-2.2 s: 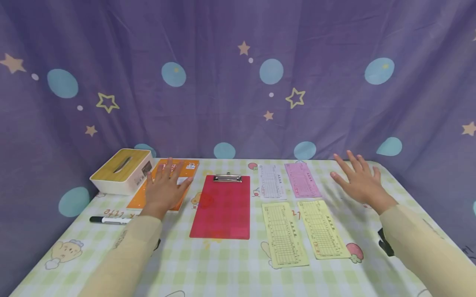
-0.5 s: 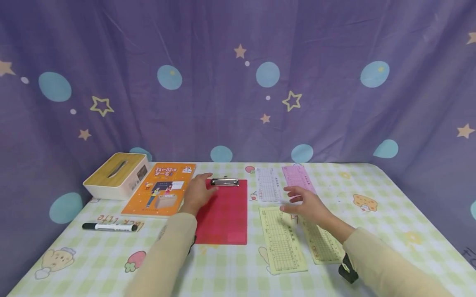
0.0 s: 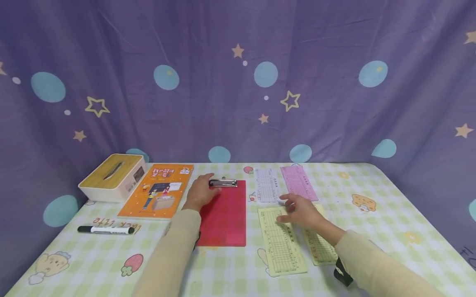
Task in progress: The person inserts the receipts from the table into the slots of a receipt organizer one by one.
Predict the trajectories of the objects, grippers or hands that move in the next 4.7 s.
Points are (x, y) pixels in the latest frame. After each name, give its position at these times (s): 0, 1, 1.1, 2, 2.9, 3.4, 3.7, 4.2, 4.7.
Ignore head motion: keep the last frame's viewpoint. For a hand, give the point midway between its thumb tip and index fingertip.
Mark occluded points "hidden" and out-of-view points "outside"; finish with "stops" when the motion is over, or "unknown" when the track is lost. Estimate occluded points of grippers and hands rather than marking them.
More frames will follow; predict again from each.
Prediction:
red clipboard with metal clip: (220, 212) (221, 212) (221, 212) (223, 224) stops
left hand: (211, 181) (216, 184) (216, 185) (216, 193) (214, 193) (216, 192) stops

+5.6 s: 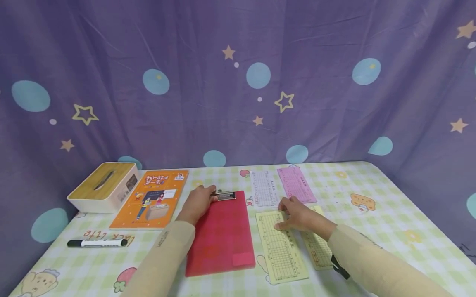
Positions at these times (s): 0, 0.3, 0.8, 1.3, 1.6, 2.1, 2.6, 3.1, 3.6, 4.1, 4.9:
yellow paper receipt: (281, 246) (281, 246) (281, 246) (281, 246) (281, 246) (281, 246) (281, 246) (281, 245) (271, 235) (246, 243) (246, 254)
right hand: (272, 219) (272, 219) (272, 219) (272, 219) (272, 219) (272, 220) (272, 220) (275, 223) (260, 212) (220, 230) (253, 231)

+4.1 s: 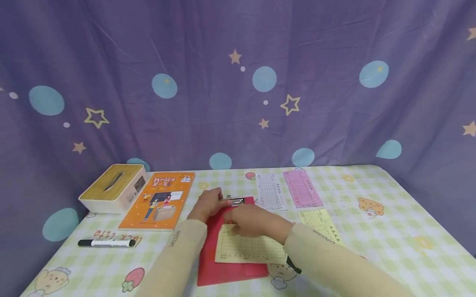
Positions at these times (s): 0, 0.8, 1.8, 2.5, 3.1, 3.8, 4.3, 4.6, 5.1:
yellow paper receipt: (251, 245) (251, 256) (247, 256) (231, 236) (229, 234) (229, 222) (230, 216) stops
right hand: (225, 232) (259, 234) (260, 235) (242, 219) (239, 223) (242, 215) stops

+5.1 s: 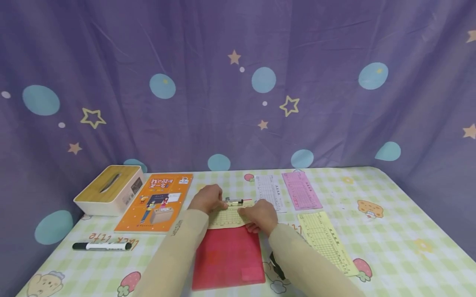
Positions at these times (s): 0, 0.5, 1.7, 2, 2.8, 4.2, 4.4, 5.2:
right hand: (239, 214) (239, 214) (240, 226) (239, 225) (254, 230) (322, 240) unknown

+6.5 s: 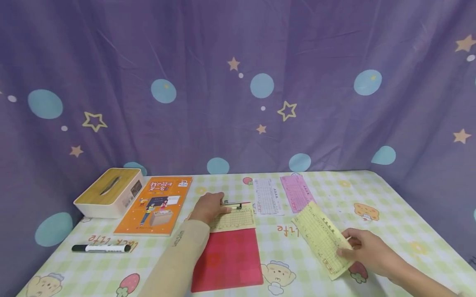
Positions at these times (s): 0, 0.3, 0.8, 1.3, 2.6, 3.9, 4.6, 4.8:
red clipboard with metal clip: (227, 245) (227, 245) (227, 246) (227, 266) (227, 249) (228, 246) stops
yellow paper receipt: (324, 239) (320, 233) (280, 228) (237, 240) (226, 228) (226, 223) (227, 219) (227, 219)
right hand: (330, 246) (328, 233) (289, 219) (246, 227) (230, 221) (231, 218) stops

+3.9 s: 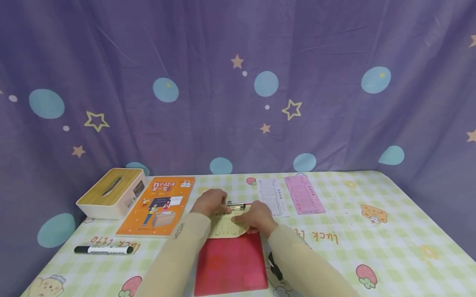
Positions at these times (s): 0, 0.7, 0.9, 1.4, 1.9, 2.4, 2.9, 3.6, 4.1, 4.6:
right hand: (235, 219) (234, 216) (234, 216) (236, 217) (241, 220) (243, 219) (244, 219) (244, 215) (255, 220) (281, 204)

